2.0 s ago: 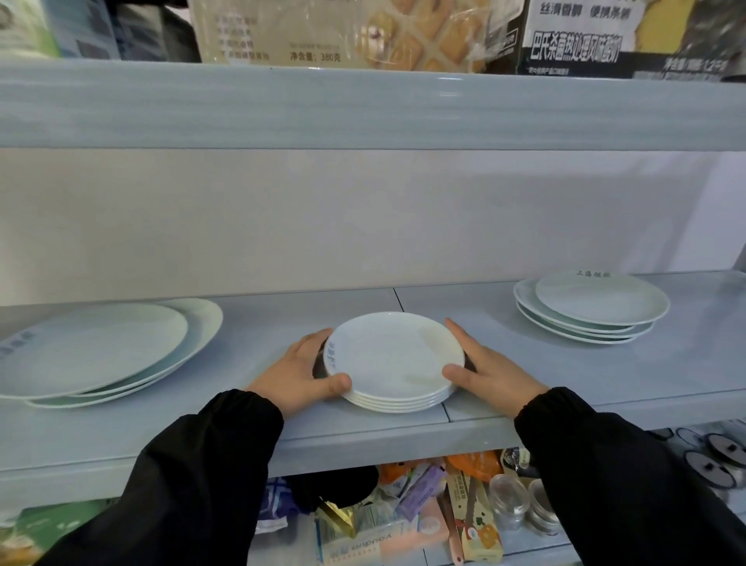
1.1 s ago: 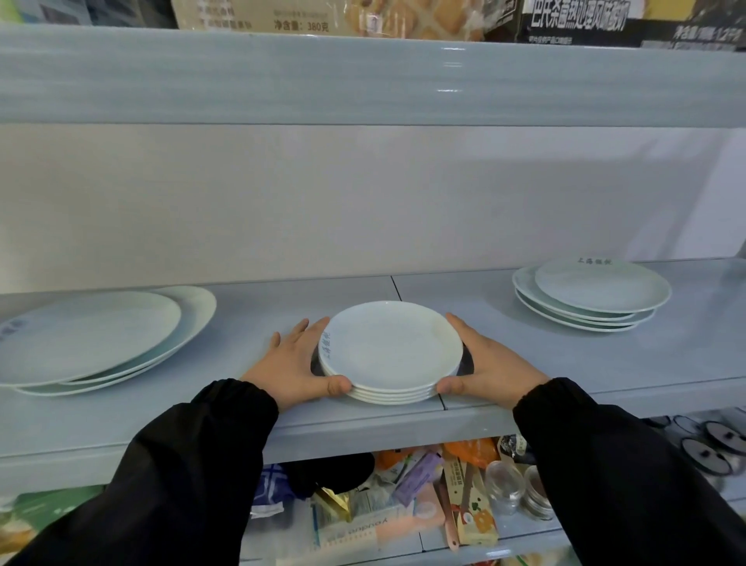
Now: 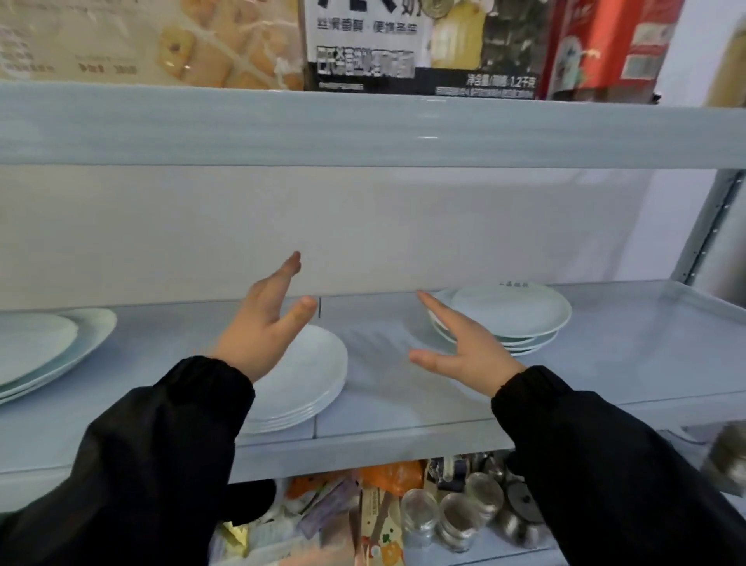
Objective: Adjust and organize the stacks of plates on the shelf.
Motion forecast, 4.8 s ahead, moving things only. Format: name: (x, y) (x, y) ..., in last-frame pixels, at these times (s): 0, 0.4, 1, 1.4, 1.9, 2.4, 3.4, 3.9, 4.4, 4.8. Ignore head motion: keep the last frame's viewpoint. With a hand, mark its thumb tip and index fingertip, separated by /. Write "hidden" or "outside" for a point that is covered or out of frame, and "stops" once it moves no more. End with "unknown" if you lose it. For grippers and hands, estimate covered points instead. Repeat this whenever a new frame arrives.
stack of small white plates: (504, 316) (504, 316) (500, 318) (489, 321) (486, 325) (480, 335) (455, 365) stops
left hand: (308, 295)/(297, 252) (459, 307)/(437, 274) (435, 312)/(425, 296) (458, 308)/(436, 297) (445, 322)/(437, 298) (437, 333)/(429, 308) (444, 376)/(397, 341) (457, 412)/(413, 344) (428, 372)/(395, 337) (430, 375)/(392, 338)
right hand: (409, 353)/(418, 289) (544, 326)/(527, 287) (556, 298)/(546, 284) (531, 321)/(519, 303) (535, 319)/(524, 296) (530, 328)/(513, 307) (511, 353)/(493, 328) (511, 354)/(493, 335) (502, 355)/(497, 322) (503, 357)/(492, 326)

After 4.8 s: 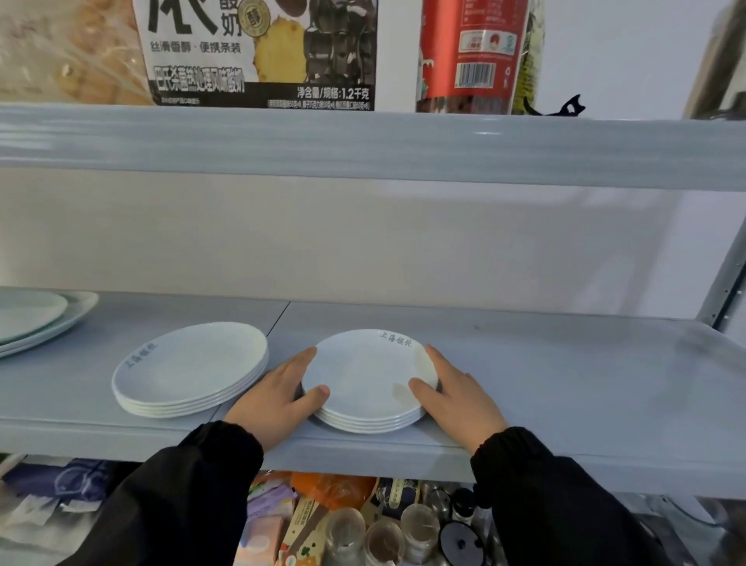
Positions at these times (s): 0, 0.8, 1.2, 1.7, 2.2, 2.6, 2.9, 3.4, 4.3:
stack of small white plates: (369, 379) (336, 372) stops
stack of large pale plates: (33, 320) (33, 320) (33, 320) (33, 320) (33, 320) (33, 320) (33, 320) (33, 320) (28, 335)
left hand: (325, 386)/(314, 345) (114, 349)/(134, 329) outside outside outside outside outside outside outside
right hand: (411, 378)/(417, 345) (297, 352)/(309, 334) (60, 366)/(85, 349) outside outside outside/(17, 284) (25, 306)/(43, 299) (60, 305)/(93, 295) (41, 332)/(76, 310)

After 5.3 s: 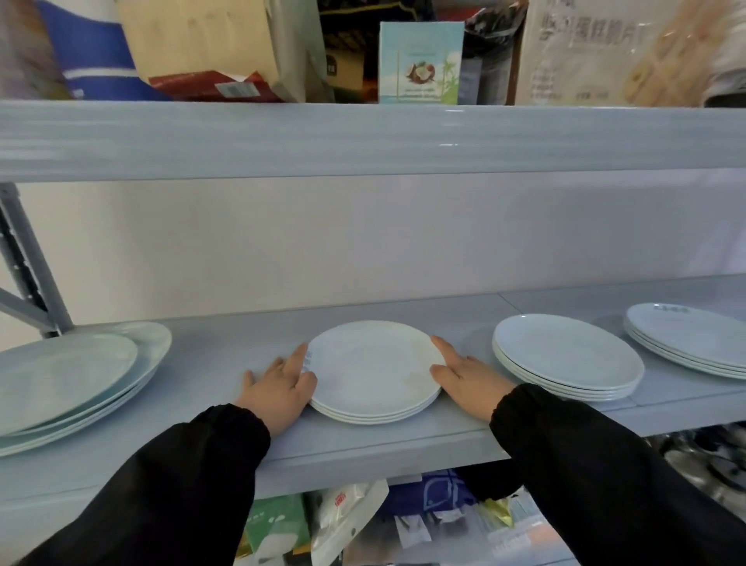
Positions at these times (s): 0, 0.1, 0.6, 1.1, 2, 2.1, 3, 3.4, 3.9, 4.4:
stack of large pale plates: (373, 371) (380, 371) (387, 372) (390, 375) (385, 377) (385, 379) (383, 377) (392, 369) stops
left hand: (305, 372)/(302, 342) (311, 371)/(309, 344) (322, 368)/(318, 341) (321, 369)/(320, 349) (328, 375)/(326, 346) (330, 376)/(328, 347) (329, 378)/(326, 345) (311, 365)/(305, 333) (31, 330)/(47, 297) outside
right hand: (435, 363)/(433, 333) (441, 364)/(440, 335) (450, 364)/(438, 343) (458, 366)/(444, 339) (446, 369)/(435, 336) (445, 368)/(435, 336) (442, 371)/(432, 339) (429, 358)/(432, 328) (263, 330)/(277, 283) (149, 334)/(173, 301)

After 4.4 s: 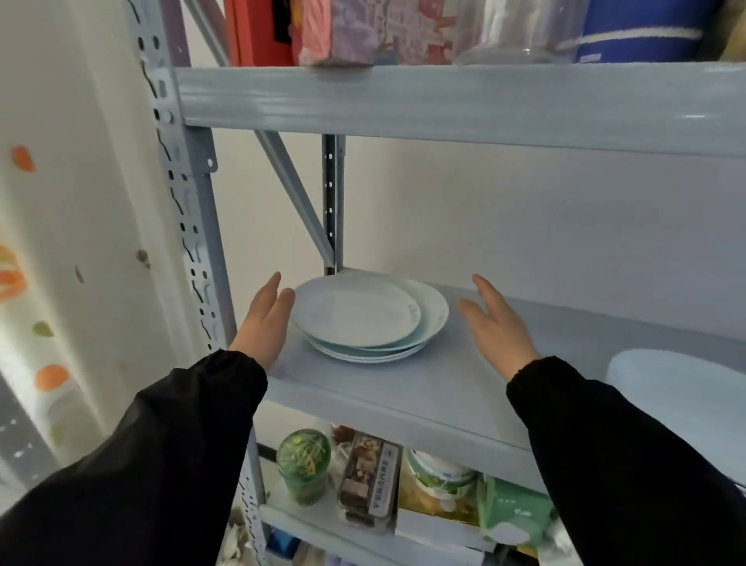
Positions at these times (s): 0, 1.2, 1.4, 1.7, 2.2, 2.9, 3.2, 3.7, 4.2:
stack of large pale plates: (367, 316) (369, 323) (370, 323) (404, 335) (482, 361) (484, 365) stops
left hand: (289, 288)/(281, 269) (308, 318)/(311, 294) (309, 320)/(316, 296) (339, 328)/(345, 304) (412, 340)/(421, 313) (413, 339)/(422, 319) (412, 341)/(422, 322) (419, 344)/(424, 315) (426, 343)/(422, 314)
right hand: (463, 298)/(476, 271) (425, 322)/(425, 295) (428, 323)/(428, 296) (466, 337)/(464, 308) (557, 377)/(559, 342) (563, 380)/(566, 345) (564, 381)/(569, 345) (562, 383)/(565, 345) (570, 374)/(575, 339)

